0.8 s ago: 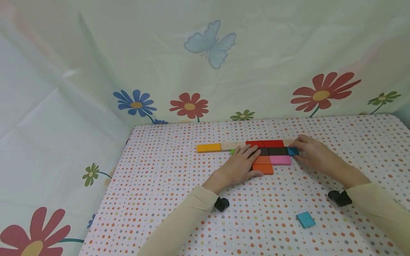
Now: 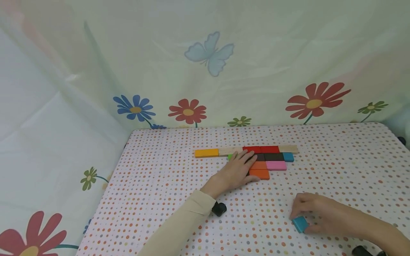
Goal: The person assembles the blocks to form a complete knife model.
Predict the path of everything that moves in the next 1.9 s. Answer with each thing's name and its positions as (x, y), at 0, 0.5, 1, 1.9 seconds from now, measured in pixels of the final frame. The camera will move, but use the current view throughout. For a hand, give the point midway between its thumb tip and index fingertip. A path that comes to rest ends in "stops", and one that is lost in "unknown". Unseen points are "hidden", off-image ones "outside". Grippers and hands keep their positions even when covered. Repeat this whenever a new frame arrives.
small blue square block: (300, 224) (297, 202) (293, 196) (274, 173)
right hand: (306, 226) (301, 206) (300, 200) (279, 177)

